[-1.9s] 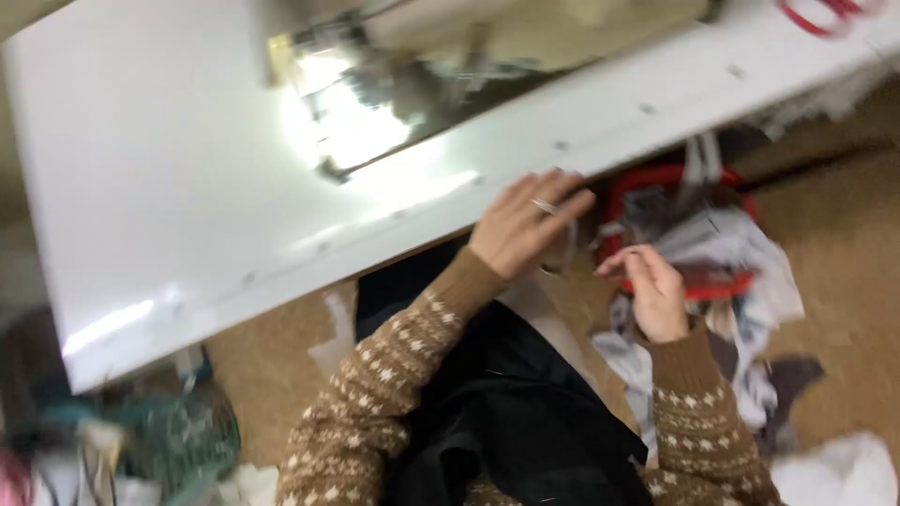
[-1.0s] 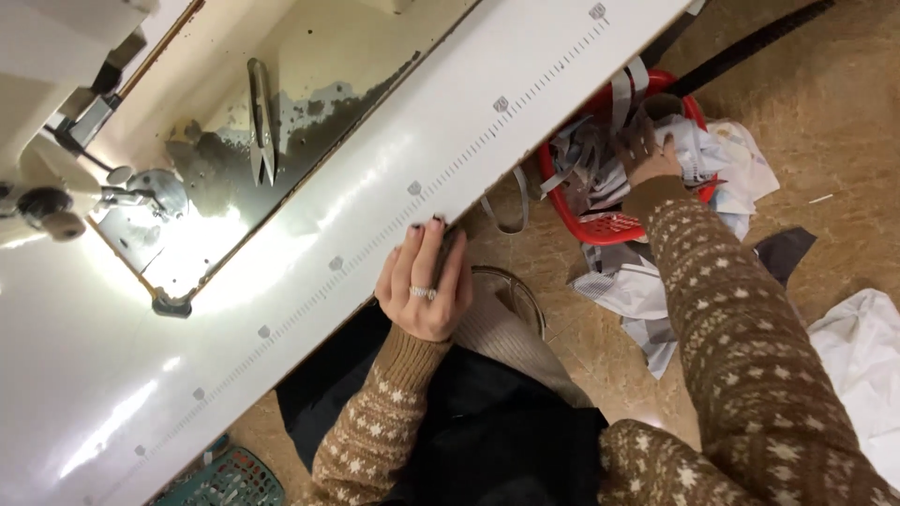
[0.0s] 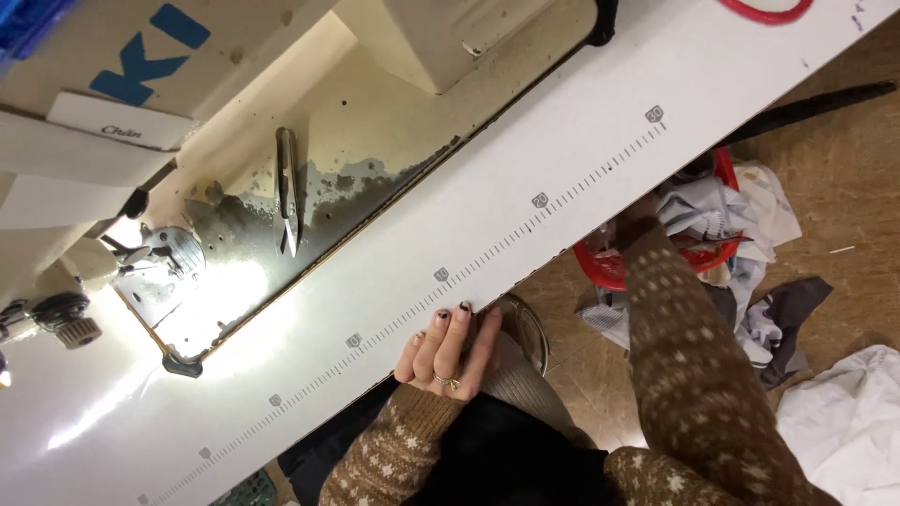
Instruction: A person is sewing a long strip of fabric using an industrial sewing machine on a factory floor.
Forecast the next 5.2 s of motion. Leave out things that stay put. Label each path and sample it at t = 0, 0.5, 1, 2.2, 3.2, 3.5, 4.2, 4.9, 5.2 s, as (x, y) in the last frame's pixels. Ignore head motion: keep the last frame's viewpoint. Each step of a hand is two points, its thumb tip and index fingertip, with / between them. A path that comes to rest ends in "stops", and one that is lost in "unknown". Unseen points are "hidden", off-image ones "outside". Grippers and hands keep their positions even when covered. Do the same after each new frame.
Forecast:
long white, blue and grey fabric strip: hidden (760, 288) (642, 374) outside outside outside outside outside (306, 448)
left hand: (484, 325)/(501, 313) (638, 297)/(623, 219) (542, 426)/(554, 400) outside outside outside unknown
right hand: (668, 170)/(665, 164) (887, 309)/(889, 316) (609, 387)/(584, 335) (348, 504)/(331, 476) outside outside/(353, 481) outside outside (332, 478)/(348, 474)

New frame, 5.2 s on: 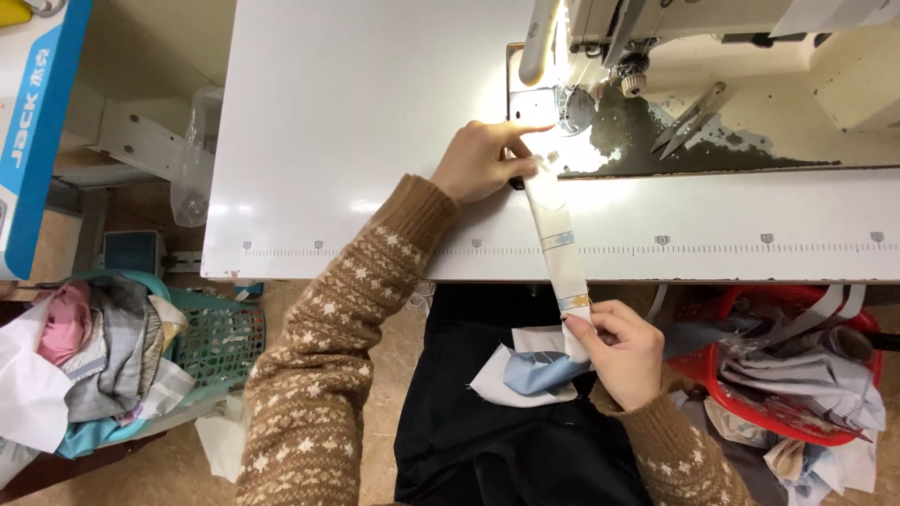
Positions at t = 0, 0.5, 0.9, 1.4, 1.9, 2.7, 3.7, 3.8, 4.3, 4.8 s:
long white, blue and grey fabric strip: (568, 281) (558, 278) (563, 261) (562, 257) (559, 266) (548, 313) (556, 301) (558, 287) (548, 260) (559, 220)
left hand: (536, 169)/(551, 129) (540, 163)/(544, 145) (546, 126)/(522, 56) (547, 109)/(543, 67) (540, 105)/(541, 69) (525, 352)/(551, 330) (554, 427)/(528, 428) (541, 359)/(545, 335) (526, 72)/(523, 97) (547, 44)/(555, 30)
right hand: (569, 316)/(576, 324) (565, 326)/(561, 330) (566, 316)/(556, 313) (563, 313)/(560, 307) (561, 316)/(555, 312) (534, 420)/(558, 436) (566, 379)/(541, 348) (571, 373)/(542, 356) (560, 371)/(534, 356) (587, 299)/(544, 295)

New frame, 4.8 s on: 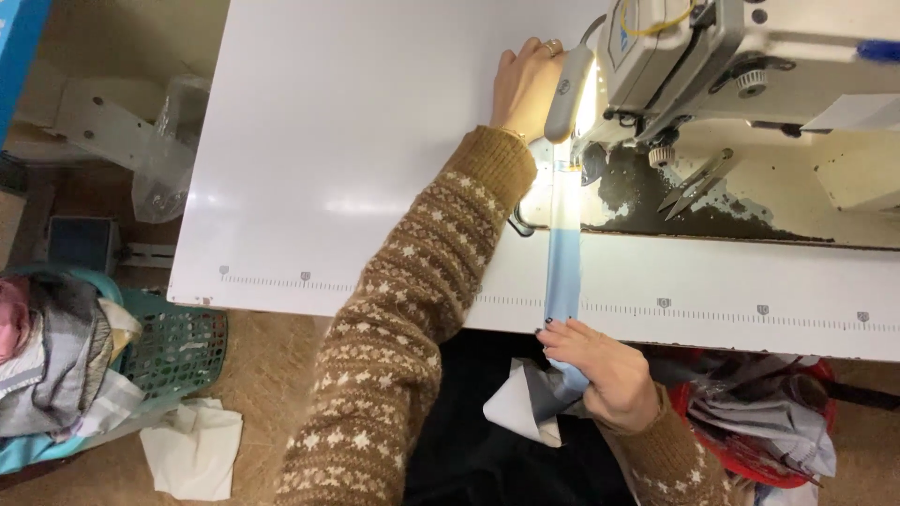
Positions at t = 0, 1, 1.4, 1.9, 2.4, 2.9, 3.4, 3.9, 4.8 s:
long white, blue and grey fabric strip: (564, 267) (572, 196) (569, 258) (557, 340) (485, 363) (492, 356) (523, 382) (559, 362) (559, 275)
left hand: (560, 83)/(570, 70) outside (504, 147)/(502, 117) (550, 403)/(557, 394) (474, 447)/(480, 393) (441, 489)/(431, 416) outside (540, 351)/(531, 337) (549, 86)/(558, 94)
right hand: (593, 359)/(549, 350) (592, 230)/(546, 215) (595, 342)/(563, 318) outside/(583, 468) (669, 408)/(674, 397) (510, 422)/(514, 396) (501, 456)/(504, 455) (554, 501)/(551, 481) (560, 413)/(550, 408)

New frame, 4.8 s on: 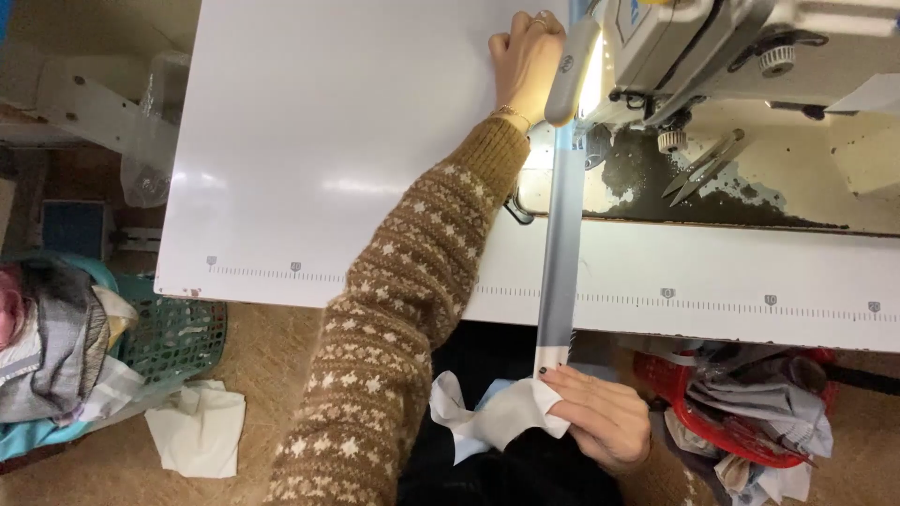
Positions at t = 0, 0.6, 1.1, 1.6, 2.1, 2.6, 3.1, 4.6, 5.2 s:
long white, blue and grey fabric strip: (560, 267) (563, 220) (564, 189) (562, 254) (556, 358) (555, 357) (561, 343) (560, 200) (567, 205)
left hand: (551, 64)/(561, 72) outside outside (515, 36)/(486, 15) (555, 471)/(544, 456) outside (538, 235)/(538, 228) outside outside
right hand: (560, 411)/(549, 404) (562, 307)/(549, 290) (571, 241)/(557, 219) (585, 255)/(580, 255) (566, 474)/(552, 435) (555, 486)/(551, 479) outside/(550, 490) (572, 263)/(550, 262) (592, 250)/(564, 255)

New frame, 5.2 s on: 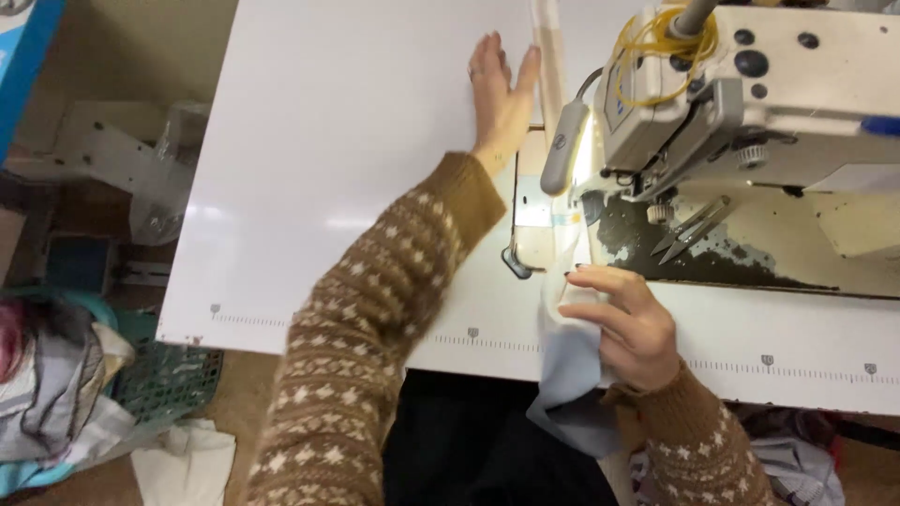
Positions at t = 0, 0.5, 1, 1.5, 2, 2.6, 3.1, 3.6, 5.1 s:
long white, blue and grey fabric strip: (567, 260) (547, 352) (539, 419) (538, 426) (548, 401) (552, 362) (553, 305) (559, 259) (542, 396)
left hand: (530, 49)/(492, 32) outside/(531, 505) outside outside outside (567, 156)/(555, 168) (543, 113)/(555, 108) (575, 54)/(561, 44) (539, 489)/outside
right hand: (591, 304)/(565, 309) (556, 469)/(546, 454) (551, 427)/(560, 412) outside/(528, 505) outside outside (550, 472)/(541, 458) (565, 368)/(551, 357) outside

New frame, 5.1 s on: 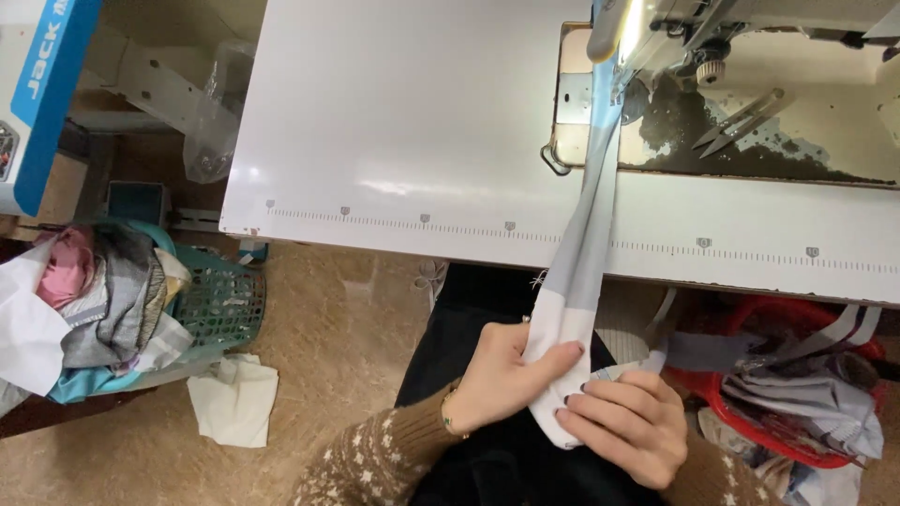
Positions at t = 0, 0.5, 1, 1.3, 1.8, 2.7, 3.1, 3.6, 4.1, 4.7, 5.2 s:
long white, blue and grey fabric strip: (581, 260) (582, 285) (586, 269) (586, 255) (594, 215) (595, 153) (599, 133) (600, 219) (563, 296) (573, 318) (585, 298)
left hand: (574, 348)/(532, 374) (555, 445)/(549, 448) (582, 309)/(562, 318) (581, 85)/(570, 103) (590, 53)/(594, 35) outside outside (549, 213)/(584, 212) (546, 406)/(547, 390) (547, 466)/(523, 472) (582, 476)/(548, 484)
right hand: (578, 413)/(561, 409) (569, 429)/(566, 421) (565, 440)/(560, 426) (554, 434)/(555, 424) (578, 362)/(573, 350) (598, 213)/(587, 209) (601, 198)/(593, 184) (580, 361)/(572, 338) (616, 341)/(635, 340) (577, 401)/(561, 403) (575, 448)/(570, 427)

